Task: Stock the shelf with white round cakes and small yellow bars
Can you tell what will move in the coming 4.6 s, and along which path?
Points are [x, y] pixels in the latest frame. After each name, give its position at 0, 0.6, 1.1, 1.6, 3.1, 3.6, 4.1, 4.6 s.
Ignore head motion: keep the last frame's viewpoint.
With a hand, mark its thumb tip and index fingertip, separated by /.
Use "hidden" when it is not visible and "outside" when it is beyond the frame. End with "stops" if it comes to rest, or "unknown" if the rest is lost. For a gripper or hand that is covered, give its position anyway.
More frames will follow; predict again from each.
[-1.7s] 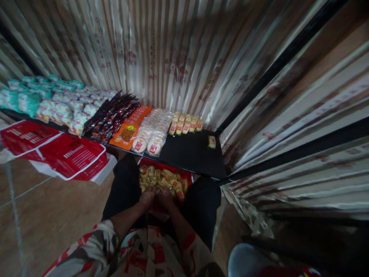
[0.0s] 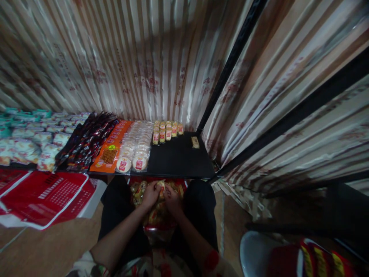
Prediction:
small yellow wrapped bar: [161, 185] [163, 188] [165, 175] [168, 170] [172, 142] [170, 139] stops
left hand: [159, 185]/[161, 183] [159, 189]/[160, 187] [164, 179]/[161, 176] [165, 176]/[165, 175] [171, 148]/[171, 146] [170, 146]/[170, 142] stops
right hand: [164, 191]/[161, 184] [167, 186]/[166, 180] [169, 174]/[173, 167] [170, 171]/[168, 168] [174, 146]/[174, 143] [173, 142]/[173, 139] stops

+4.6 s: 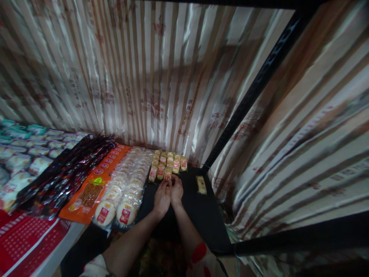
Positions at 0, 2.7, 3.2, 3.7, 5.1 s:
small yellow wrapped bar: hidden hidden hidden [144, 260] [160, 218]
left hand: [167, 188]/[169, 181] outside [139, 264]/[142, 266] [136, 255]/[140, 251] [152, 226]/[155, 218]
right hand: [170, 179]/[170, 176] outside [144, 270]/[140, 268] [146, 265]/[146, 255] [162, 225]/[163, 213]

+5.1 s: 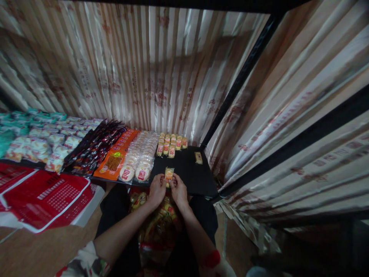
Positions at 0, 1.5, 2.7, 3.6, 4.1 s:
small yellow wrapped bar: [169, 175] [166, 152] stops
left hand: [163, 179]/[165, 176] [167, 160]/[165, 158] [166, 162]/[166, 158] stops
right hand: [170, 180]/[170, 174] [168, 157]/[169, 153] [168, 157]/[168, 158] [171, 159]/[169, 156] [172, 160]/[170, 157]

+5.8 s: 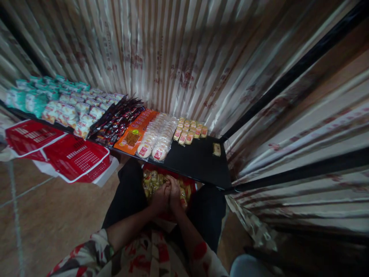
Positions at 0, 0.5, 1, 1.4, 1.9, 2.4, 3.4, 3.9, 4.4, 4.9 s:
small yellow wrapped bar: hidden hidden hidden hidden [161, 183] [164, 183] [180, 172] [183, 161] [181, 156] [179, 146]
left hand: [167, 189]/[171, 187] [155, 179]/[156, 178] [157, 177]/[158, 176] [158, 179]/[158, 179] [158, 183]/[158, 180] unknown
right hand: [170, 184]/[164, 178] [158, 180]/[154, 176] [158, 180]/[155, 176] [162, 181]/[158, 176] [166, 184]/[162, 179] [167, 187]/[165, 181] [180, 176]/[178, 172] [184, 167]/[183, 164] [183, 161]/[182, 158] [181, 151]/[180, 148]

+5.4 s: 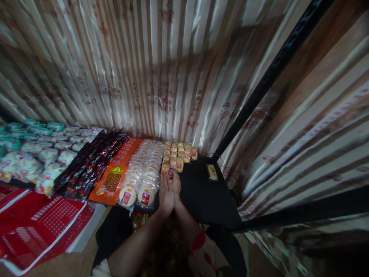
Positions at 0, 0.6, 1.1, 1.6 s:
right hand: [165, 177]/[163, 173] [163, 180]/[160, 173] [173, 177]/[171, 170] [172, 179]/[171, 171]

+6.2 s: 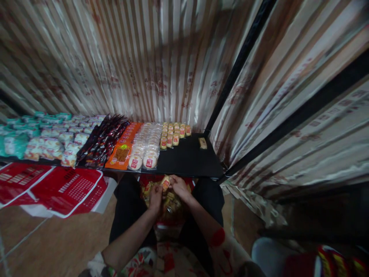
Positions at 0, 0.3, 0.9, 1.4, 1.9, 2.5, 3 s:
small yellow wrapped bar: [165, 183] [169, 183] [170, 176] [174, 168] [176, 161] [173, 154] [167, 147]
left hand: [163, 184]/[164, 186] [166, 181]/[164, 180] [168, 174]/[168, 167] [174, 166]/[175, 159] [176, 161]/[175, 154] [172, 160]/[170, 156] [169, 158]/[166, 152]
right hand: [169, 178]/[166, 179] [175, 178]/[173, 175] [176, 182]/[173, 173] [177, 174]/[175, 165] [178, 167]/[178, 161] [173, 158]/[174, 155] [167, 151]/[169, 148]

